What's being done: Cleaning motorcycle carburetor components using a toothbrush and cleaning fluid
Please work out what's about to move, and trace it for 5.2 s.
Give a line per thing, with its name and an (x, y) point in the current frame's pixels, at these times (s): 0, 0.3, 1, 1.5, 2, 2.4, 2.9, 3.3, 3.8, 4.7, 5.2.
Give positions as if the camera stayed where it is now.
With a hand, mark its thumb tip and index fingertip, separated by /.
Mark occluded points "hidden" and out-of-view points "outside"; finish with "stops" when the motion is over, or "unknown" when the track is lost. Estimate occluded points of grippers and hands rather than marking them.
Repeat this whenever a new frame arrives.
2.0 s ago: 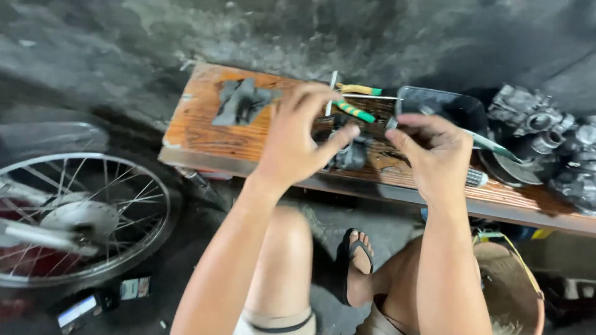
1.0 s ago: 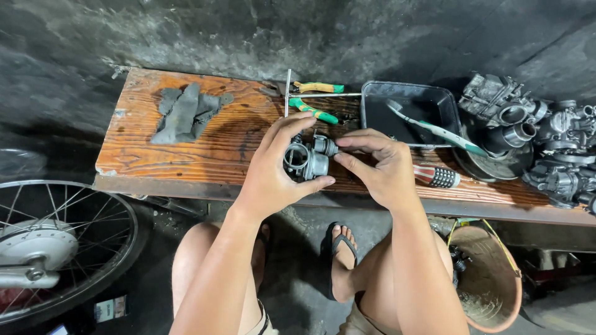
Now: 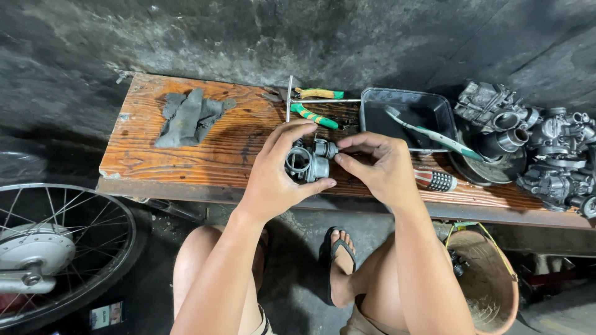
grey metal carburetor body: (307, 160) (307, 160) (308, 160) (308, 161) (307, 160) (308, 160) (308, 160) (308, 160) (308, 163) (312, 171) (312, 169)
left hand: (333, 182)/(315, 127) (332, 182)/(314, 128) (333, 182)/(315, 127) (334, 182)/(315, 126) (334, 182)/(315, 126) (333, 182)/(315, 126) (334, 183)/(316, 128) (333, 182)/(316, 128) (322, 190)/(319, 142) (335, 194)/(327, 152) (332, 191)/(325, 148)
right hand: (337, 158)/(338, 146) (334, 159)/(339, 145) (337, 159)/(343, 147) (335, 160)/(342, 147) (336, 159)/(337, 147) (337, 160)/(340, 149) (340, 152)/(337, 146) (342, 152)/(336, 145) (342, 152)/(335, 148) (349, 157)/(349, 177) (349, 157)/(343, 163)

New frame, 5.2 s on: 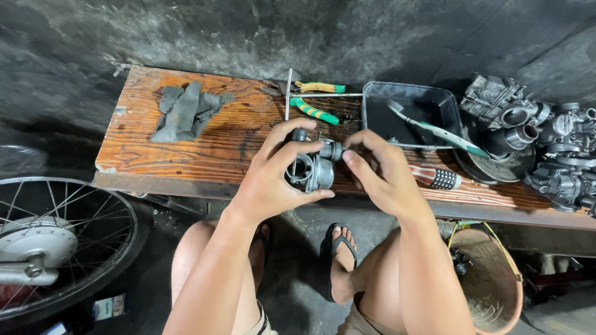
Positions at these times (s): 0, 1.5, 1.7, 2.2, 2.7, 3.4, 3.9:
right hand: (349, 153)/(343, 159) (346, 159)/(351, 150) (343, 160)/(347, 146) (343, 161)/(347, 151) (343, 159)/(342, 150) (345, 153)/(340, 145) (339, 131)/(336, 162)

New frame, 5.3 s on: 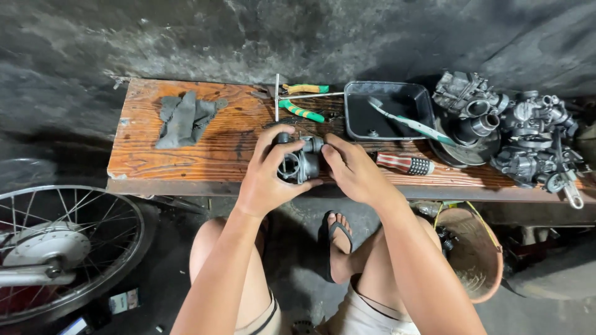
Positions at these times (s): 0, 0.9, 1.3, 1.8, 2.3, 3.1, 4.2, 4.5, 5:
grey metal carburetor body: (298, 161) (300, 163) (302, 163) (300, 170) (307, 172) stops
small metal screw-on cup: (319, 144) (321, 148) (322, 149) (323, 156) (331, 158) stops
left hand: (318, 175)/(304, 142) (316, 184)/(298, 133) (318, 188)/(301, 130) (323, 192)/(302, 135) (330, 194)/(312, 145) (329, 194)/(312, 141) (330, 194)/(312, 135) (330, 194)/(313, 134) (331, 193)/(314, 140)
right hand: (329, 145)/(327, 161) (329, 146)/(326, 158) (330, 148)/(326, 153) (337, 154)/(331, 167) (344, 156)/(335, 164) (341, 159)/(342, 173) (343, 156)/(335, 166) (340, 159)/(341, 171) (338, 156)/(341, 174)

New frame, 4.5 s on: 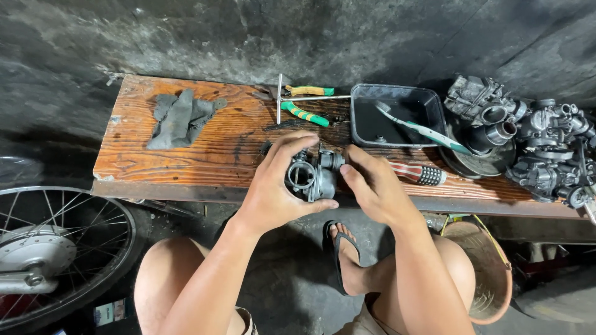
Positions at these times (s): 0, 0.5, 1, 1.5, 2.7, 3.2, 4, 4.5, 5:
grey metal carburetor body: (311, 174) (310, 176) (310, 178) (310, 182) (312, 176) (217, 129) (311, 166) (303, 164) (292, 168)
left hand: (335, 203)/(317, 136) (335, 202)/(319, 142) (336, 204)/(321, 145) (331, 202)/(322, 149) (335, 201)/(318, 140) (255, 146)/(189, 100) (336, 186)/(319, 128) (329, 191)/(315, 122) (235, 125)/(239, 99)
right hand: (345, 165)/(346, 179) (343, 162)/(346, 181) (345, 163)/(343, 177) (340, 165)/(348, 185) (343, 161)/(340, 177) (418, 128)/(405, 146) (332, 160)/(338, 152) (319, 176)/(324, 153) (328, 149)/(328, 150)

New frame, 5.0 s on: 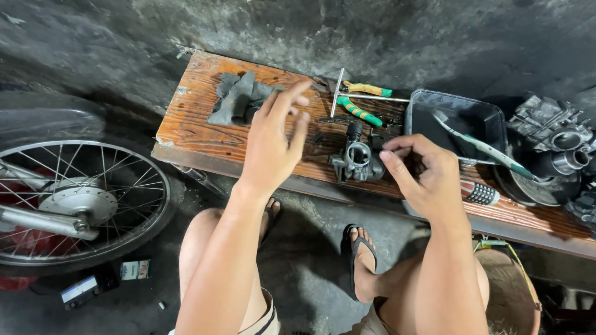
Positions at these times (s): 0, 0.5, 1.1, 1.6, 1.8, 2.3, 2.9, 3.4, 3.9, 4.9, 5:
cylindrical throttle slide with needle: (250, 114) hidden hidden (332, 124) (346, 141) (323, 137) hidden hidden hidden hidden hidden
crumpled grey sandpaper sheet: (238, 97) (238, 97) (238, 97) (238, 97) (238, 97) (248, 105) (292, 103) (287, 97) (284, 103) (281, 108) (281, 109)
left hand: (302, 110)/(312, 85) (262, 100)/(238, 77) (290, 104)/(278, 97) (339, 132)/(340, 115) (348, 151)/(351, 133) (249, 120)/(240, 88) (284, 116)/(286, 106) (279, 104)/(286, 99) (280, 107)/(284, 112) (276, 113)/(277, 109) (277, 113)/(279, 112)
right hand: (386, 148)/(385, 150) (384, 150)/(388, 146) (375, 152)/(379, 139) (381, 148)/(382, 143) (366, 154)/(368, 140) (328, 147)/(330, 133) (288, 128)/(298, 126) (278, 127)/(301, 111) (275, 126)/(297, 102) (274, 132)/(279, 107) (273, 138)/(284, 114)

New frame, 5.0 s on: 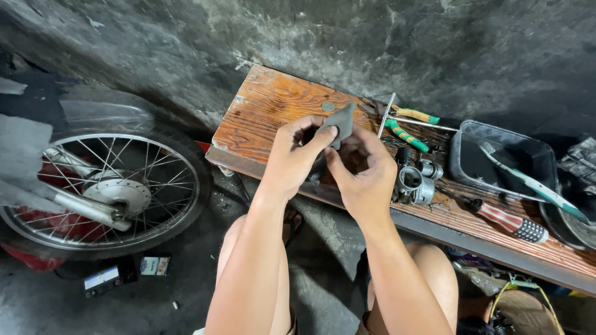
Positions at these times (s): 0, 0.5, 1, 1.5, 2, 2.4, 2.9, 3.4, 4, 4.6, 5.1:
grey metal carburetor body: (413, 180) (413, 180) (413, 180) (413, 180) (413, 180) (413, 180) (427, 186) (417, 172) (427, 179) (425, 181) (418, 181)
cylindrical throttle slide with needle: hidden (340, 142) (341, 138) (342, 135) (440, 146) (465, 162) (463, 171) (470, 174) (463, 170) (432, 173) (428, 174)
crumpled grey sandpaper sheet: (336, 127) (331, 126) (341, 124) (320, 125) (309, 112) (306, 130) stops
left hand: (338, 130)/(338, 129) (333, 117)/(335, 125) (347, 139)/(342, 130) (325, 113)/(319, 113) (337, 124)/(314, 97) (404, 220)/(399, 150) (410, 212)/(414, 139) (396, 194)/(409, 128) (397, 203)/(415, 144) (400, 206)/(418, 148) (399, 207)/(421, 143)
right hand: (329, 153)/(342, 131) (338, 148)/(346, 145) (347, 139)/(351, 127) (335, 144)/(345, 126) (433, 153)/(446, 139) (462, 170)/(470, 160) (465, 178)/(465, 164) (470, 187)/(472, 160) (468, 177)/(462, 156) (439, 176)/(436, 160) (434, 175)/(429, 162)

